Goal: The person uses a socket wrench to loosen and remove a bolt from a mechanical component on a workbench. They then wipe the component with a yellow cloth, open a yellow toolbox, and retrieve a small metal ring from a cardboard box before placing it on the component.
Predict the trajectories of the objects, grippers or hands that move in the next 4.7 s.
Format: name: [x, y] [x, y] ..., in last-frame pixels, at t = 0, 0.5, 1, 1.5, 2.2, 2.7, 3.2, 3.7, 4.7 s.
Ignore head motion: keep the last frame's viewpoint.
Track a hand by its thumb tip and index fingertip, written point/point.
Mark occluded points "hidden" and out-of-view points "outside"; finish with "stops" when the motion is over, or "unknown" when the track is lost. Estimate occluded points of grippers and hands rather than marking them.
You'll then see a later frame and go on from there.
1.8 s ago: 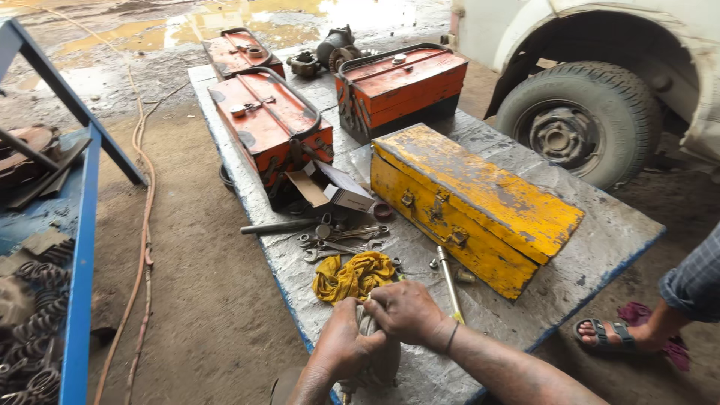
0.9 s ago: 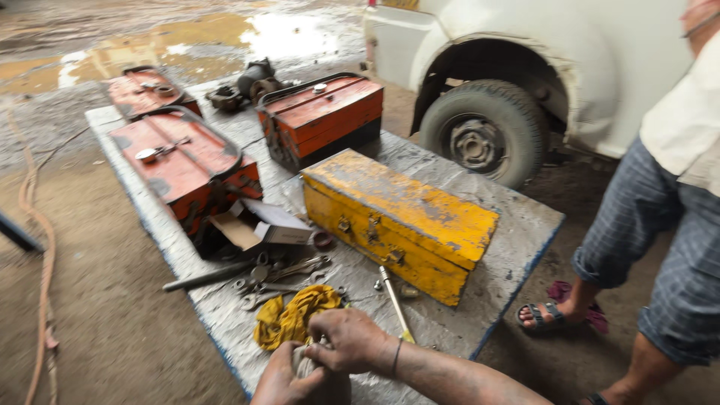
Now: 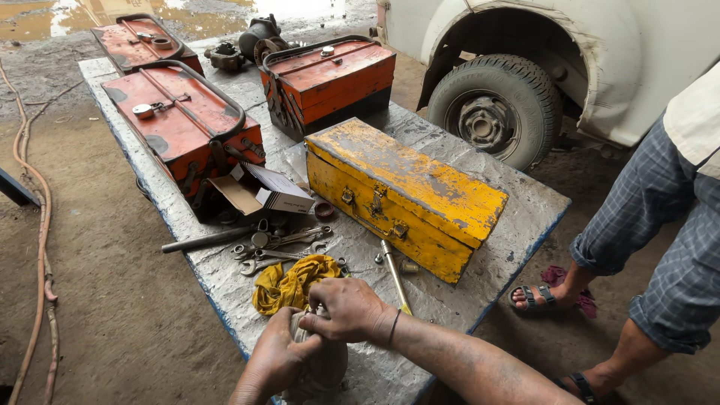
grey metal pump-like component: [318, 353] [317, 361] [314, 361] [311, 364] [312, 365] [313, 362] [313, 361] [319, 362] [330, 369]
long silver socket wrench: [396, 278] [396, 278] [396, 278] [396, 278] [396, 278] [396, 278] [393, 286] [400, 280] [407, 352]
left hand: [320, 338]/[302, 320] [322, 342]/[299, 324] [318, 340]/[297, 327] [319, 343]/[295, 331] [320, 347]/[297, 332] [320, 341]/[297, 326] [318, 346]/[297, 328] [318, 344]/[297, 325] [346, 365]/[321, 337]
right hand: [304, 321]/[323, 308] [299, 317]/[317, 315] [296, 326]/[314, 314] [290, 317]/[309, 316] [292, 312]/[314, 314] [298, 320]/[313, 318] [395, 312]/[407, 300] [400, 278]/[404, 296] [432, 365]/[420, 338]

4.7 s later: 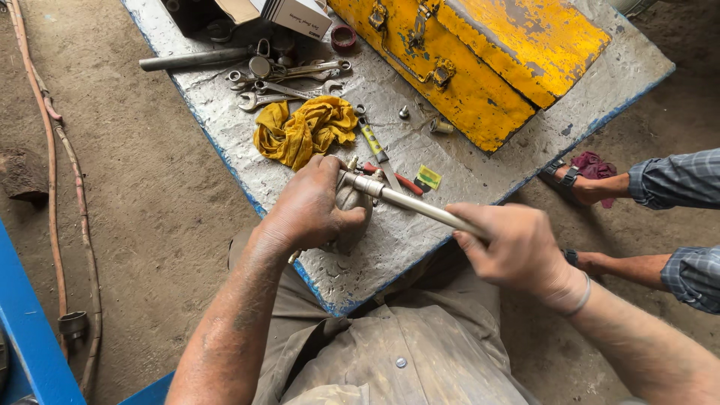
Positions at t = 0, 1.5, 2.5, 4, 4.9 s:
grey metal pump-like component: [341, 209] [369, 212] [371, 212] [362, 209] [348, 208]
long silver socket wrench: [433, 213] [452, 228] [463, 226] [446, 215] [440, 232]
left hand: [359, 210]/[335, 174] [392, 227]/[366, 189] [390, 225]/[366, 186] [380, 222]/[355, 190] [367, 226]/[343, 182]
right hand: [458, 232]/[454, 201] [482, 271]/[491, 252] [518, 243]/[523, 233] [517, 239]/[511, 222] [476, 269]/[461, 252]

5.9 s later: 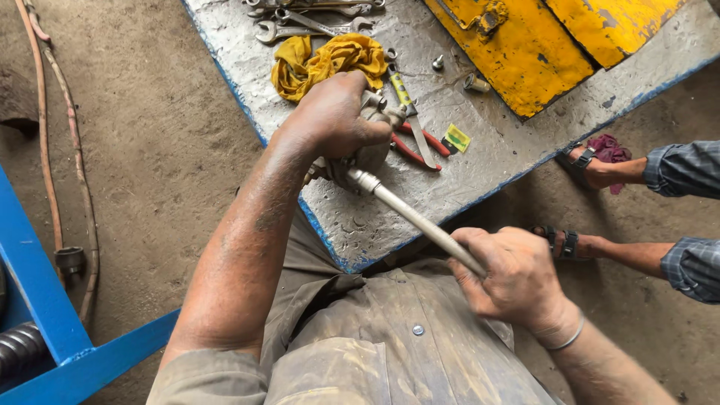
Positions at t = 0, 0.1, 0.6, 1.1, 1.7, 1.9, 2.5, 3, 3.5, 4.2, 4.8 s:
grey metal pump-like component: [358, 141] [355, 140] [357, 141] [362, 144] [357, 141] [359, 146] [353, 142] [358, 146] [374, 141] [386, 145] [365, 144]
long silver socket wrench: [425, 226] [429, 220] [443, 204] [443, 228] [438, 209] [440, 217] [441, 211] [455, 220] [446, 227] [457, 218] [450, 225]
left hand: [384, 132]/[357, 102] [383, 133]/[356, 105] [386, 137]/[359, 109] [404, 152]/[382, 124] [402, 136]/[368, 108] [408, 140]/[376, 117] [410, 138]/[375, 103] [412, 137]/[374, 110] [425, 139]/[387, 108] [428, 131]/[389, 102] [407, 127]/[371, 103]
right hand: [455, 261]/[454, 240] [464, 252]/[460, 236] [466, 232]/[464, 210] [489, 276]/[492, 252] [461, 249]/[470, 244] [500, 257]/[499, 241] [461, 250]/[466, 240] [489, 257]/[492, 239] [492, 269]/[498, 256] [498, 256]/[500, 243] [486, 275]/[495, 265]

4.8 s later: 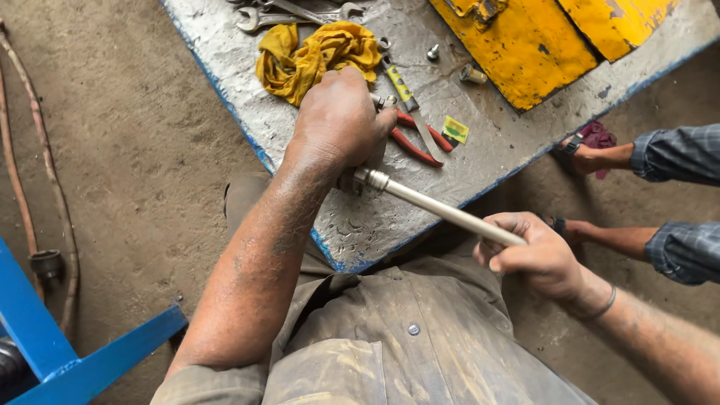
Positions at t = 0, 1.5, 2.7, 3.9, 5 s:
grey metal pump-like component: [351, 138] [356, 135] [340, 123] [336, 111] [336, 114]
long silver socket wrench: [450, 214] [415, 225] [416, 238] [380, 234] [387, 226]
left hand: [393, 116]/[353, 93] [393, 110]/[351, 106] [327, 69]/[325, 79] [294, 57]/[319, 76] [310, 63]/[325, 73]
right hand: [492, 262]/[500, 250] [474, 272]/[448, 238] [443, 278]/[422, 245] [402, 294]/[375, 250] [412, 281]/[384, 250]

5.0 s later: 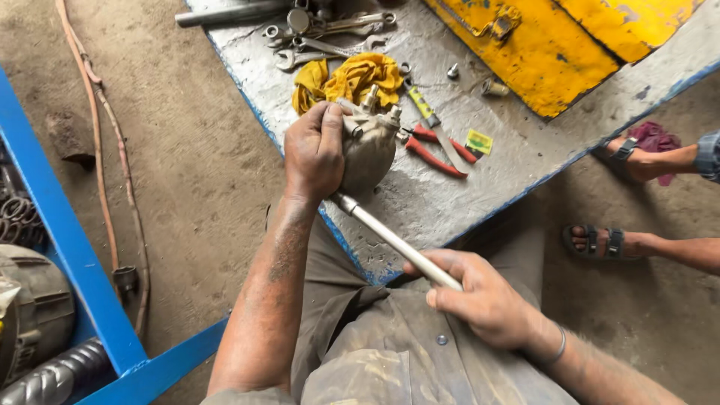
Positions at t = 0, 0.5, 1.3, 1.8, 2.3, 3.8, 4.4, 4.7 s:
grey metal pump-like component: [360, 149] [360, 148] [366, 153] [367, 150] [373, 154] [387, 161] [432, 196] [398, 183]
long silver socket wrench: [405, 249] [430, 204] [413, 224] [435, 220] [426, 220] [436, 275] [505, 234] [475, 253]
left hand: [336, 108]/[349, 114] [342, 108]/[346, 125] [340, 124]/[349, 128] [348, 115]/[355, 125] [359, 115]/[353, 137] [382, 126]/[381, 142] [414, 231]/[428, 218] [400, 187]/[400, 149]
right hand: [429, 301]/[404, 271] [459, 249]/[445, 211] [437, 302]/[421, 272] [454, 280]/[446, 253] [447, 280]/[443, 255] [464, 340]/[473, 337] [497, 293]/[501, 295] [487, 302]/[493, 303]

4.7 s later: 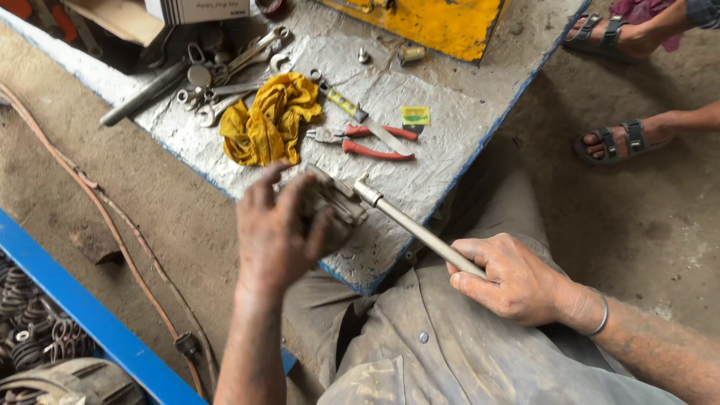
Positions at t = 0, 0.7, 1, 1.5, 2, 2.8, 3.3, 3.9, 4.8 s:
grey metal pump-like component: [323, 211] [307, 204] [307, 205] [309, 209] [308, 211] [310, 217] [313, 208] [309, 208] [313, 201]
long silver socket wrench: [428, 237] [408, 250] [409, 248] [405, 242] [405, 254] [409, 257] [399, 278] [390, 284] [422, 248]
left hand: [328, 212]/[307, 181] [313, 184]/[282, 157] [314, 181]/[280, 172] [314, 183]/[282, 175] [308, 190]/[284, 172] [312, 188]/[290, 168] [304, 179]/[278, 176] [301, 178]/[273, 171] [306, 176]/[285, 169]
right hand: [455, 281]/[465, 278] [446, 292]/[445, 271] [450, 289]/[450, 269] [453, 283]/[453, 267] [446, 292]/[431, 263] [447, 300]/[450, 278] [454, 316]/[447, 288] [439, 314]/[435, 292] [468, 284]/[461, 262]

